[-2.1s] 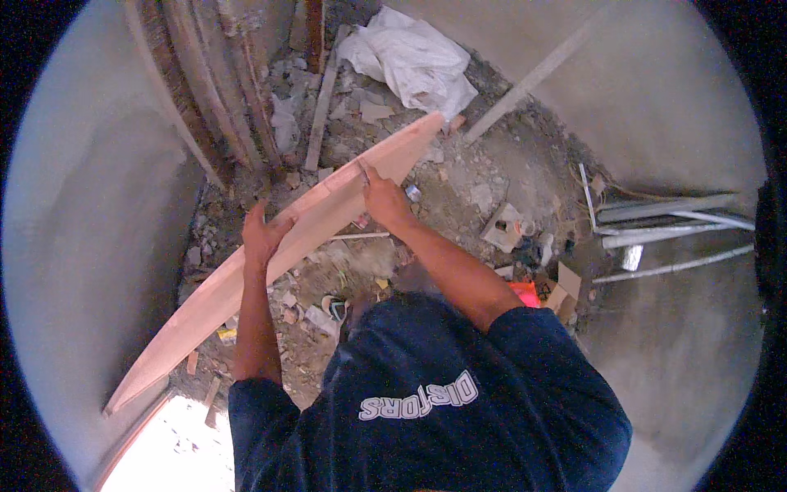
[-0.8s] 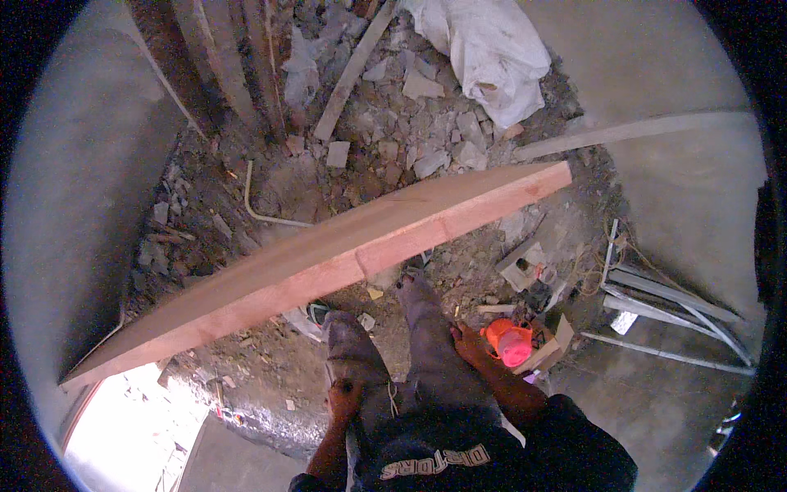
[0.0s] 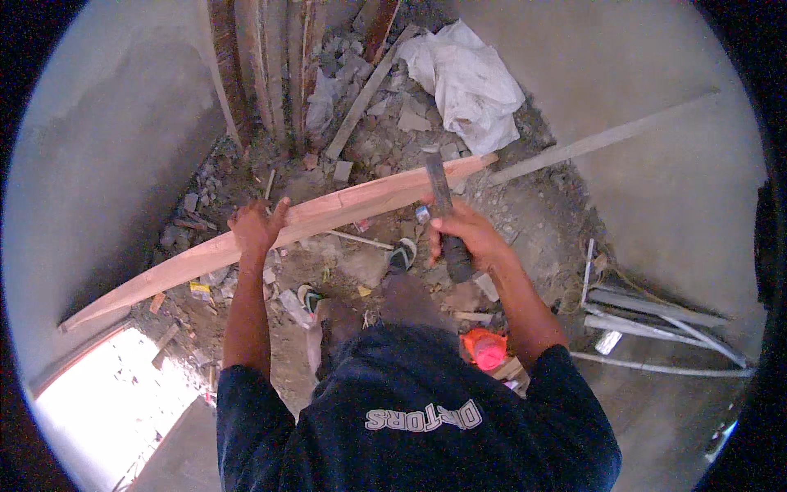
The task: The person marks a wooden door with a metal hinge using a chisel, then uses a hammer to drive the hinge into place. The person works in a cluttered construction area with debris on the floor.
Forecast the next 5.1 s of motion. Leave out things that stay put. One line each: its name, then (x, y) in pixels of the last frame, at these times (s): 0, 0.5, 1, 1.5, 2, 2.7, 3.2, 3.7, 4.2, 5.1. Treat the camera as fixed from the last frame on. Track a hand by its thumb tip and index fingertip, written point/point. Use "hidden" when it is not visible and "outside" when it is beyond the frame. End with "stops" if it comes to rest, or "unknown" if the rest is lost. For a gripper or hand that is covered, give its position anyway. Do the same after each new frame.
steel chisel with dark handle: (446, 219) (484, 189) (417, 177) (410, 186) (404, 181) (401, 165) (413, 175) (417, 179) (422, 177) (410, 193)
left hand: (286, 204)/(265, 206) (293, 199)/(273, 205) (289, 191)/(263, 190) (258, 210)/(227, 245) (260, 214)/(228, 246) (264, 213)/(231, 243) (262, 210)/(228, 239) (259, 209)/(225, 239) (264, 209)/(230, 237) (334, 223)/(285, 203)
right hand: (430, 220)/(425, 201) (468, 219)/(461, 200) (448, 209)/(431, 178) (447, 180)/(420, 170) (442, 176)/(416, 167) (443, 160)/(413, 151) (440, 164)/(420, 163) (443, 168)/(424, 171) (446, 160)/(428, 163) (444, 209)/(427, 184)

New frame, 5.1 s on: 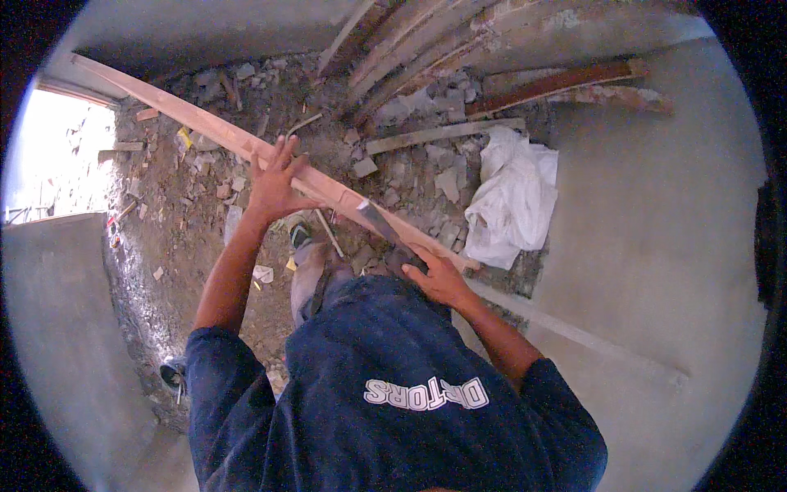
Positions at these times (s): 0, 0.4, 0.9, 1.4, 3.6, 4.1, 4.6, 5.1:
steel chisel with dark handle: (392, 236) (378, 241) (374, 239) (360, 243) (328, 242) (332, 231) (385, 259) (365, 245)
left hand: (319, 202)/(301, 153) (345, 225)/(322, 164) (347, 218)/(319, 163) (343, 215)/(319, 166) (329, 228)/(327, 176) (335, 215)/(331, 168) (349, 196)/(355, 181) (358, 156)/(350, 148)
right hand: (404, 270)/(410, 241) (389, 272)/(396, 247) (381, 270)/(388, 244) (358, 272)/(372, 246) (303, 262)/(336, 252) (305, 248)/(336, 240) (363, 266)/(384, 260) (348, 265)/(370, 253)

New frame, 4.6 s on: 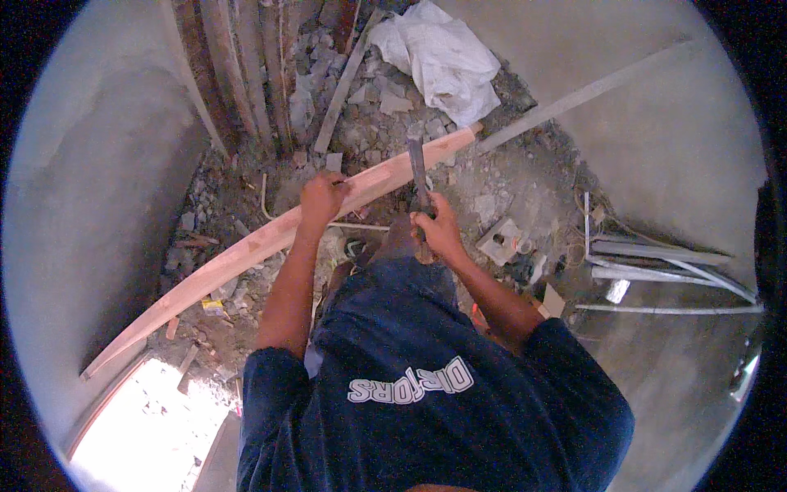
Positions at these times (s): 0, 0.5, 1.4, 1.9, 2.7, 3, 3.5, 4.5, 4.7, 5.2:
steel chisel with dark handle: (422, 193) (400, 201) (381, 226) (379, 222) (390, 215) (397, 218) stops
left hand: (350, 188)/(341, 175) (322, 158)/(311, 162) (364, 214)/(329, 191) (362, 210)/(328, 195) (360, 203)/(325, 188) (386, 195)/(350, 180) (393, 198)/(357, 181) (391, 196)/(356, 186) stops
right hand: (415, 215)/(422, 194) (406, 225)/(409, 201) (386, 248)/(389, 224) (384, 245)/(388, 225) (390, 236)/(396, 221) (397, 236)/(401, 228) (401, 239)/(405, 227) (403, 236)/(407, 221) stops

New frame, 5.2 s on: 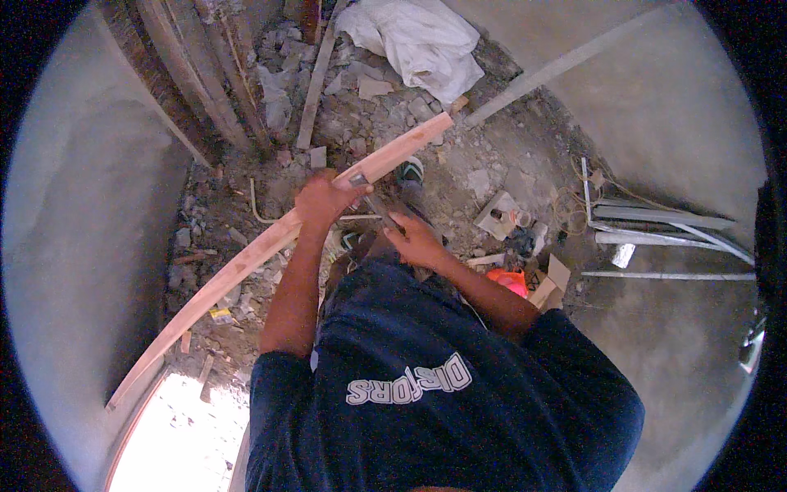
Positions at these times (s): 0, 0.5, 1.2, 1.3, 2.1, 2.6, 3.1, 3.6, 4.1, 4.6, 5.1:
steel chisel with dark handle: (381, 210) (373, 207) (377, 203) (373, 204) (369, 210) (427, 172) (385, 180) (319, 309) (190, 277) (203, 258) (210, 250)
left hand: (368, 190)/(333, 185) (360, 185)/(328, 181) (335, 215)/(311, 193) (330, 216)/(308, 194) (315, 216)/(293, 198) (399, 201)/(392, 164) (370, 220)/(358, 207) (300, 308)/(306, 285) (280, 399)/(286, 387) (231, 386)/(239, 377) (150, 403)/(153, 399)
right hand: (384, 230)/(386, 217) (376, 227)/(381, 209) (378, 226)/(385, 203) (377, 228)/(385, 207) (373, 225)/(378, 208) (422, 194)/(421, 184) (397, 201)/(388, 181) (339, 305)/(323, 290) (199, 289)/(201, 269) (210, 274)/(216, 259) (206, 273)/(223, 249)

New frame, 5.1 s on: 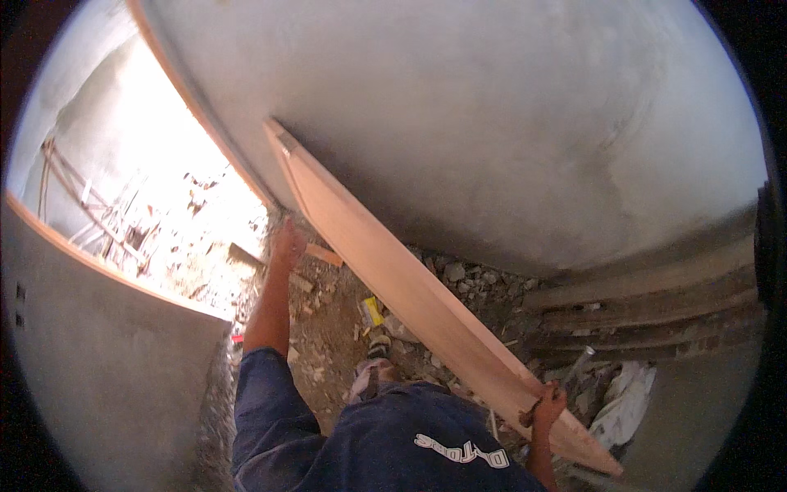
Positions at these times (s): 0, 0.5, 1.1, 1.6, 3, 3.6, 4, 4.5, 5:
steel chisel with dark handle: (562, 384) (531, 449) (506, 437) (496, 444) outside (554, 486) (578, 468) (574, 462) (573, 459)
silver metal door hinge: (287, 141) (287, 141) (278, 140) (281, 127) outside (578, 475) (598, 460) (598, 456) (599, 454)
left hand: (287, 221)/(294, 229) (279, 150)/(283, 161) (287, 150)/(287, 155) (286, 133)/(281, 132) (541, 469)/(541, 466) (571, 452)/(567, 453) (588, 434)/(584, 429) stops
right hand: (545, 383)/(551, 386) (522, 435)/(527, 441) (493, 431)/(497, 438) (476, 438)/(478, 447) (526, 491)/outside (560, 475)/(558, 477) (583, 460)/(580, 463) (579, 451)/(576, 454) (577, 450)/(575, 452)

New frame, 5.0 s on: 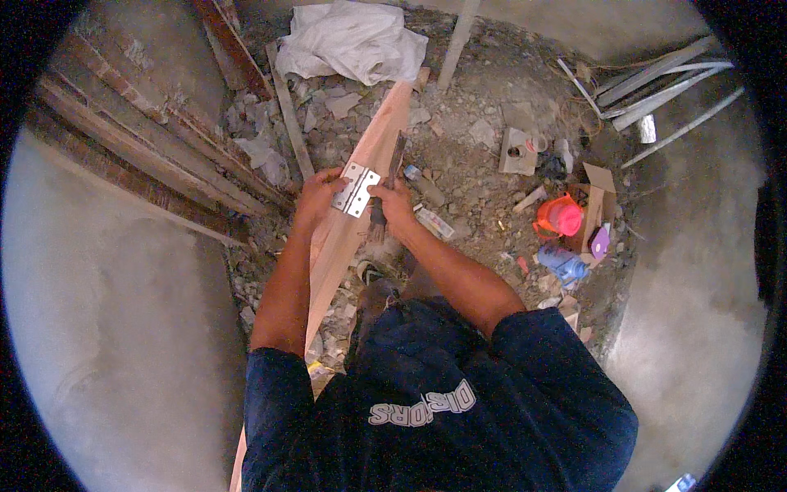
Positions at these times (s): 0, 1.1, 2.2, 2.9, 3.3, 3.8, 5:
silver metal door hinge: (354, 189) (359, 193) (360, 194) (356, 195) (358, 194) (362, 194) (368, 200)
left hand: (348, 178)/(343, 175) (351, 180)/(349, 177) (351, 181)/(346, 184) (350, 181)/(343, 185) (353, 179)/(346, 185) (359, 182)/(349, 183) (364, 187)/(354, 188)

